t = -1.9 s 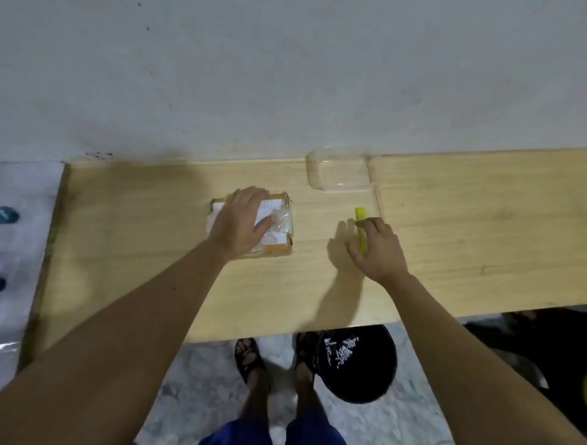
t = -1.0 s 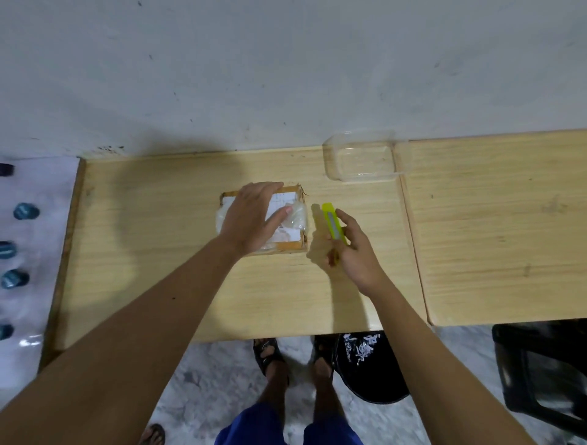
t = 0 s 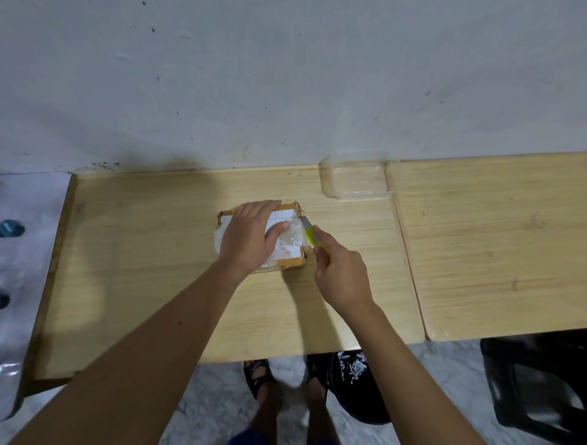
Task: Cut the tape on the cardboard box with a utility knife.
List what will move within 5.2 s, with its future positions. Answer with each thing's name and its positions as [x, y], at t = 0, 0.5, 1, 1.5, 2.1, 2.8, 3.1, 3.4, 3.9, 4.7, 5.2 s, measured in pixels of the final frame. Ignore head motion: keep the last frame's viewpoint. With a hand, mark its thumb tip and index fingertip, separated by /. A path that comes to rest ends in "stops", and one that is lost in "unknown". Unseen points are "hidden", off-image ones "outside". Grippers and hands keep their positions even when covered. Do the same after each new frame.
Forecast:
cardboard box: [261, 237] [261, 237] [263, 235] [284, 245] [280, 247] [285, 242] [286, 241] [288, 241] [288, 240] [270, 237] [270, 237]
yellow-green utility knife: [314, 239] [317, 250] [330, 263] [343, 266] [342, 272] [333, 258] [336, 271] [340, 281] [372, 282] [329, 253] [327, 247]
left hand: [283, 222]/[276, 204] [284, 221]/[276, 204] [284, 215]/[274, 201] [280, 212]/[254, 217] [304, 223]/[299, 201] [298, 214]/[285, 198] [298, 213]/[285, 198] [297, 213]/[283, 196] [314, 234]/[318, 226] [282, 211]/[268, 201] [295, 214]/[286, 202]
right hand: [321, 247]/[313, 223] [327, 260]/[312, 231] [335, 272]/[329, 248] [345, 271]/[342, 247] [346, 279]/[341, 253] [337, 262]/[330, 240] [339, 280]/[330, 256] [343, 286]/[337, 261] [374, 288]/[371, 262] [332, 257]/[330, 236] [330, 255]/[324, 231]

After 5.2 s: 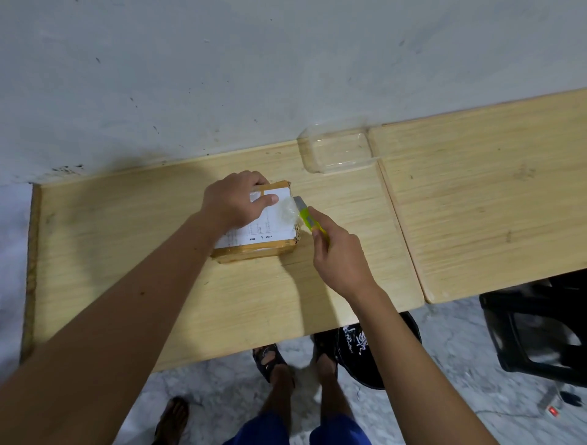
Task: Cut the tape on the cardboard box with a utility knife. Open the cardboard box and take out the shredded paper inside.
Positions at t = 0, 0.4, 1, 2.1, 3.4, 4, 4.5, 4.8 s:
cardboard box: [255, 222] [254, 222] [253, 222] [259, 224] [260, 222] [260, 212] [256, 212] [256, 208]
yellow-green utility knife: [312, 223] [317, 248] [345, 232] [418, 204] [404, 203] stops
left hand: [276, 194]/[266, 184] [276, 194]/[265, 185] [276, 195]/[265, 186] [278, 196]/[266, 186] [240, 215]/[215, 206] [270, 183]/[249, 165] [257, 234]/[213, 205] [249, 238]/[221, 212]
right hand: [318, 231]/[309, 207] [325, 258]/[314, 232] [345, 236]/[337, 216] [414, 203]/[418, 199] [286, 212]/[289, 181] [285, 252]/[299, 236] [284, 191]/[286, 159] [296, 199]/[282, 167]

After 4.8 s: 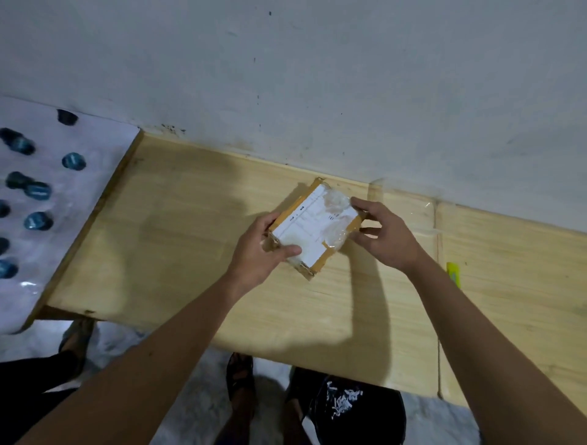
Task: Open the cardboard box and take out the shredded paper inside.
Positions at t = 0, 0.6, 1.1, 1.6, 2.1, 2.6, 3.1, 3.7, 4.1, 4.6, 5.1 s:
cardboard box: [315, 228] [310, 224] [312, 224] [312, 212] stops
large bunch of shredded white paper: hidden hidden [306, 226] [306, 226] [306, 226] [298, 227] [295, 229] [294, 228] [297, 218] [372, 228] [370, 264]
left hand: [298, 251]/[283, 217] [291, 267]/[269, 205] [288, 258]/[273, 204] [286, 259]/[273, 201] [286, 261]/[276, 200] [286, 255]/[276, 200] [286, 250]/[274, 200] [287, 249]/[274, 200] [286, 248]/[273, 201] [281, 246]/[275, 200] [280, 247]/[276, 203]
right hand: [353, 235]/[353, 202] [339, 255]/[346, 219] [355, 198]/[356, 192] [346, 162]/[355, 156] [318, 188]/[328, 162] [304, 246]/[303, 202] [303, 247]/[303, 211] [306, 231]/[305, 216] [309, 245]/[309, 205] [380, 258]/[383, 221] [372, 290]/[379, 246]

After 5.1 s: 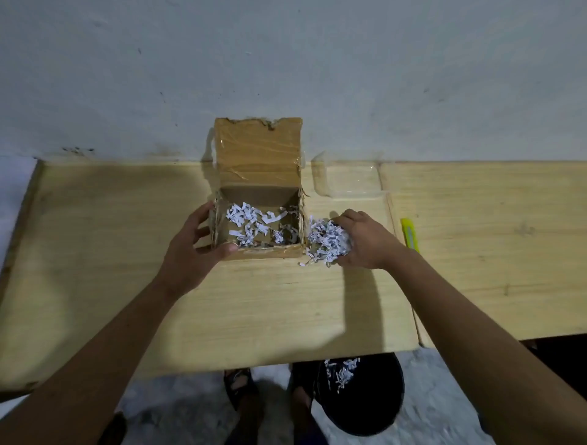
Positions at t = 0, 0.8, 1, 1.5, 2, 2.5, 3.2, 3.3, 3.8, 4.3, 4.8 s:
large bunch of shredded white paper: [328, 241] [336, 231] stops
small clump of shredded white paper: [251, 224] [251, 224] [251, 224] [241, 224] [240, 225] [236, 227] [238, 228] [238, 228] [239, 229] [240, 239] [243, 240]
right hand: [337, 265]/[334, 221] [344, 221]/[342, 219] [327, 219]/[332, 214] [241, 218]/[252, 198] [236, 238]/[241, 221] [236, 242]/[229, 217] [240, 243]/[232, 218] [239, 239]/[234, 214] [233, 234]/[230, 208] [239, 246]/[227, 236] [241, 250]/[228, 246]

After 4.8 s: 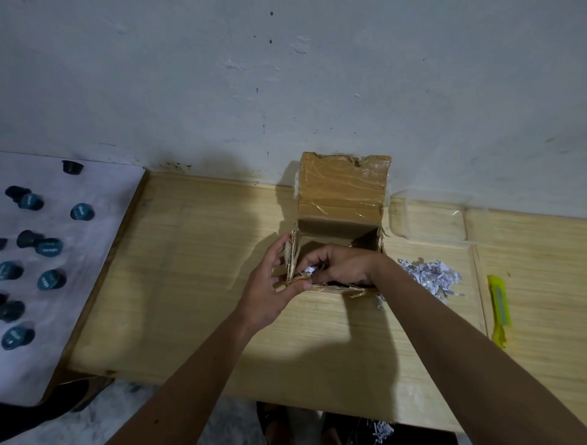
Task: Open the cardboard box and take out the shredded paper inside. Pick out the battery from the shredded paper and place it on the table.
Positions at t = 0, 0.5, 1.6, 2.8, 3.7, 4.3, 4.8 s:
cardboard box: [338, 236] [339, 240] [326, 221] [341, 221] stops
large bunch of shredded white paper: [427, 279] [427, 279] [421, 292] [439, 298] [428, 268] stops
small clump of shredded white paper: [311, 271] [345, 278] hidden hidden hidden hidden hidden
left hand: [309, 284]/[287, 236] [309, 284]/[288, 238] [304, 262]/[286, 227] [430, 335]/[434, 265] [417, 275]/[409, 252] [413, 278]/[406, 255] [410, 281]/[405, 259]
right hand: [311, 283]/[298, 276] [348, 281]/[338, 275] [431, 283]/[426, 264] [426, 335]/[434, 258] [440, 283]/[435, 265] [462, 297]/[466, 274] [417, 328]/[419, 310]

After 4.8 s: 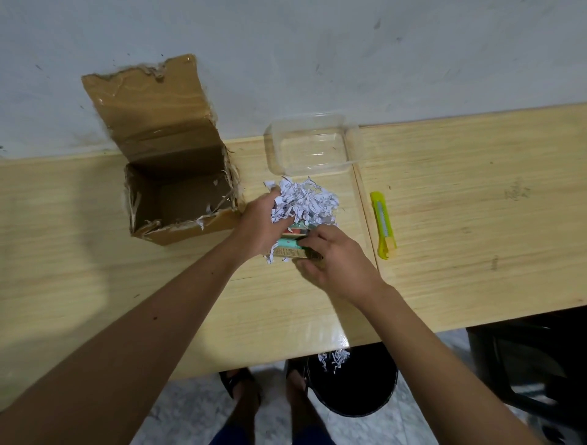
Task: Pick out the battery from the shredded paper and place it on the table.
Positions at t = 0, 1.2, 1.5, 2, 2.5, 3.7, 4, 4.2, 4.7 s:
teal and brown battery pack: [293, 248] [368, 180] [361, 179] [362, 173] stops
teal and brown battery pack: [297, 230] [297, 230] [297, 230] [297, 230] [300, 230] [368, 191] [364, 187] stops
right hand: [302, 263]/[303, 245] [381, 196]/[380, 175] [376, 187]/[371, 169] [365, 197]/[359, 180] [310, 242]/[308, 226] [382, 202]/[382, 177] [374, 198]/[382, 173] [375, 195]/[385, 173] [394, 185]/[392, 177]

